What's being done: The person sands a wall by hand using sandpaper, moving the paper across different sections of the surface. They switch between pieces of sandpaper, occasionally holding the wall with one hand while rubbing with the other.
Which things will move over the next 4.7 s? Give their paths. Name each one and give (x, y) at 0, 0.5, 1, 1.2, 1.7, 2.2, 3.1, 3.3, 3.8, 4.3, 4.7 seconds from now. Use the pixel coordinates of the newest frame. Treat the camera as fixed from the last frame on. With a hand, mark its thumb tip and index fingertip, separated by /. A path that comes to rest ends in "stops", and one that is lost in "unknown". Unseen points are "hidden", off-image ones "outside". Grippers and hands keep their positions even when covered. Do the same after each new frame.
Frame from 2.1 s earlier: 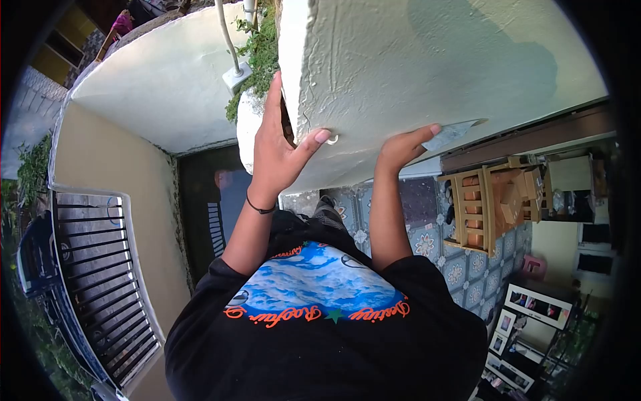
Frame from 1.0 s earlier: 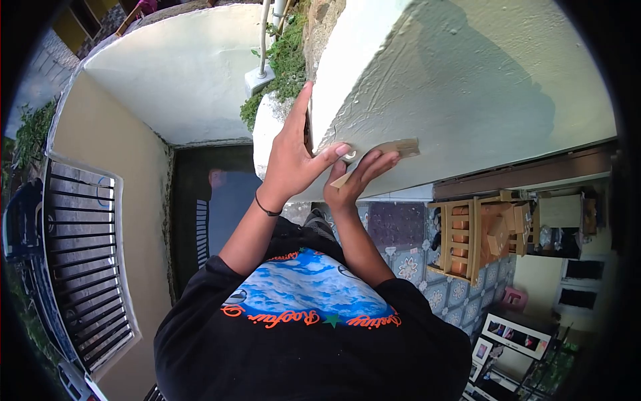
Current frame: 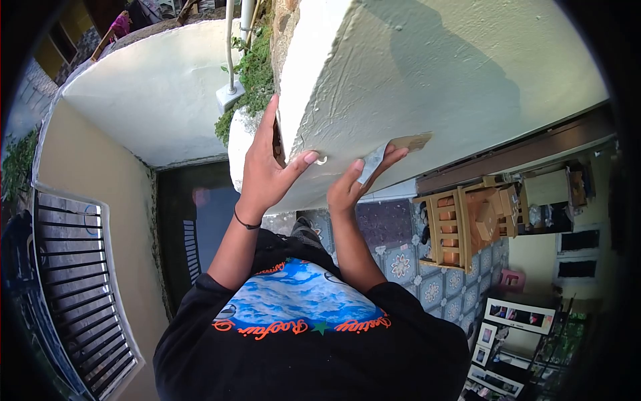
tan and grey sandpaper sheet: (389, 151) (415, 147) (439, 144) (431, 147) (438, 145) (415, 145) (399, 152) (454, 148) (464, 141) (461, 134) (467, 126)

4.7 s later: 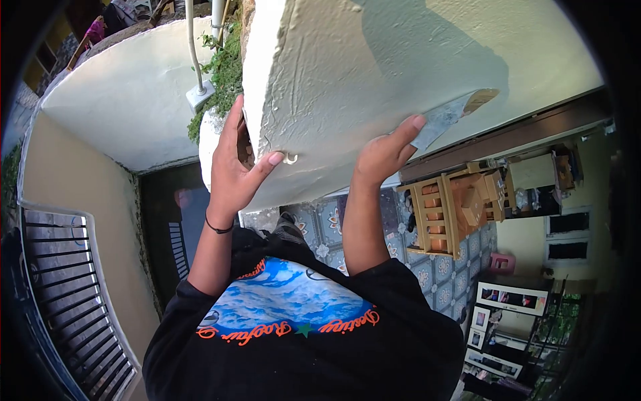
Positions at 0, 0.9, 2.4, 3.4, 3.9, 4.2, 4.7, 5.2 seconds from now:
tan and grey sandpaper sheet: (449, 115) (382, 151) (468, 122) (411, 138) (403, 136) (402, 137) (402, 137) (409, 160)
left hand: (287, 155)/(245, 97) (279, 151)/(258, 114) (280, 155)/(250, 132) (377, 159)/(377, 151) (380, 136)/(383, 129) (380, 134)/(381, 130) (377, 142)/(382, 120) (364, 177)/(358, 178)
right hand: (406, 124)/(432, 114) (360, 156)/(397, 143) (437, 131)/(464, 111) (390, 156)/(403, 137) (378, 150)/(400, 138) (378, 150)/(401, 138) (377, 152)/(400, 137) (403, 183)/(406, 154)

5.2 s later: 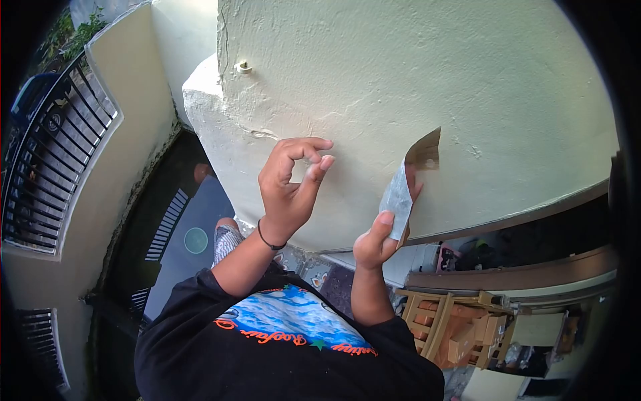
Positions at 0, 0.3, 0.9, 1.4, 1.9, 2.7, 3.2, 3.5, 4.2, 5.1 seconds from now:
tan and grey sandpaper sheet: (407, 180) (381, 175) (237, 155) (321, 104) (332, 89) (239, 125) (307, 158) (228, 126) (269, 156) (239, 124)
left hand: (330, 162)/(320, 157) (306, 165)/(331, 160) (273, 181)/(234, 149) (366, 127)/(369, 88) (378, 111)/(384, 68) (258, 136)/(224, 109) (327, 168)/(310, 136) (220, 123)/(200, 109) (303, 158)/(277, 133) (275, 118)/(246, 89)
right hand: (385, 209)/(407, 173) (403, 211)/(402, 168) (468, 223)/(476, 201) (449, 204)/(475, 202) stops

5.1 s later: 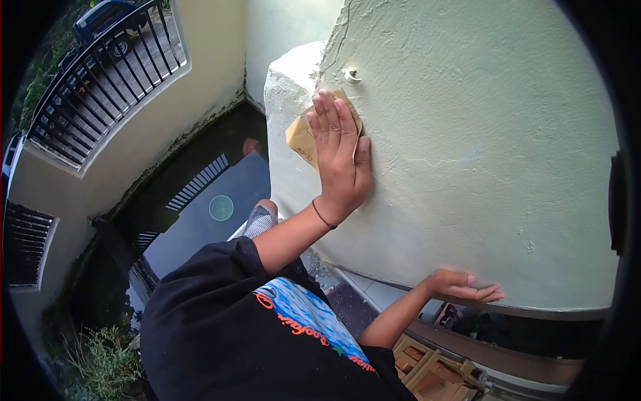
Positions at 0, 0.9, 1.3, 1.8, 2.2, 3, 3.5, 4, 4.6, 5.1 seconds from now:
tan and grey sandpaper sheet: (322, 130) (345, 155) (334, 139) (374, 170) (367, 169) (346, 149) (341, 139) (365, 166) (355, 156) (343, 135)
left hand: (361, 138)/(343, 97) (376, 169)/(364, 128) (369, 150)/(350, 108) (409, 193)/(408, 150) (395, 184)/(392, 142) (379, 166)/(371, 124) (389, 148)/(370, 101) (403, 185)/(404, 149) (396, 176)/(391, 135) (390, 150)/(382, 108)

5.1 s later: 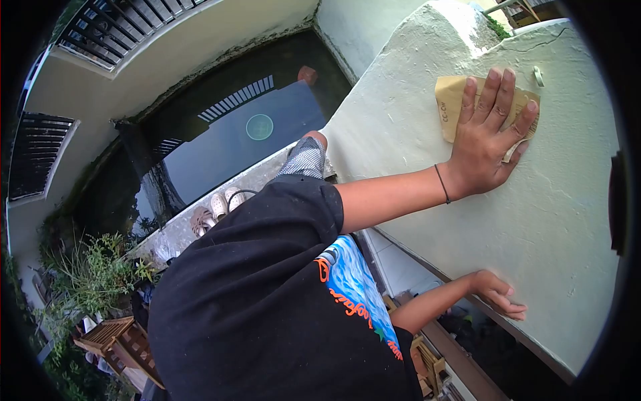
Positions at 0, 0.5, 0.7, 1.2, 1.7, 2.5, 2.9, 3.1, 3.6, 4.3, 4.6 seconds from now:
tan and grey sandpaper sheet: (486, 112) (496, 123) (483, 175) (485, 151) (497, 130) (484, 161) (483, 127) (495, 149) (493, 164) (496, 119) (493, 132)
left hand: (519, 151)/(538, 115) (525, 154)/(548, 118) (493, 205)/(524, 201) (498, 183)/(522, 158) (522, 171)/(546, 136) (502, 194)/(529, 176) (512, 169)/(533, 135) (521, 190)/(546, 160) (515, 191)/(542, 164) (535, 172)/(556, 136) (517, 175)/(540, 143)

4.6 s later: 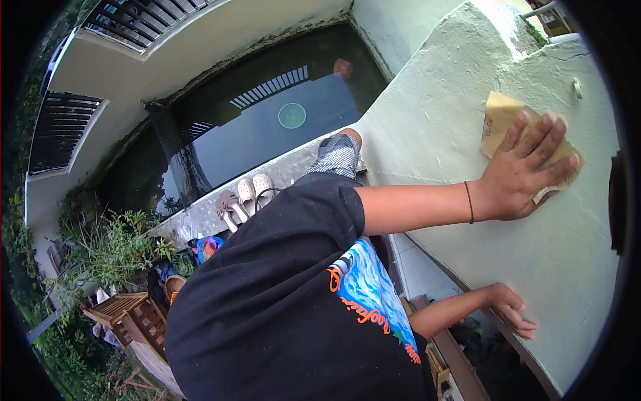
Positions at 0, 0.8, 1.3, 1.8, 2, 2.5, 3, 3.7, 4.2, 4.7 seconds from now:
tan and grey sandpaper sheet: (529, 140) (531, 148) (535, 102) (545, 108) (513, 187) (574, 179) (575, 149) (493, 75) (466, 83) (470, 117)
left hand: (549, 188)/(574, 158) (548, 185)/(574, 157) (551, 138)/(565, 93) (552, 150)/(567, 103) (510, 219)/(538, 203) (567, 215)/(596, 181) (576, 197)/(594, 148) (512, 113)/(510, 64) (484, 119)/(477, 75) (482, 141)/(481, 102)

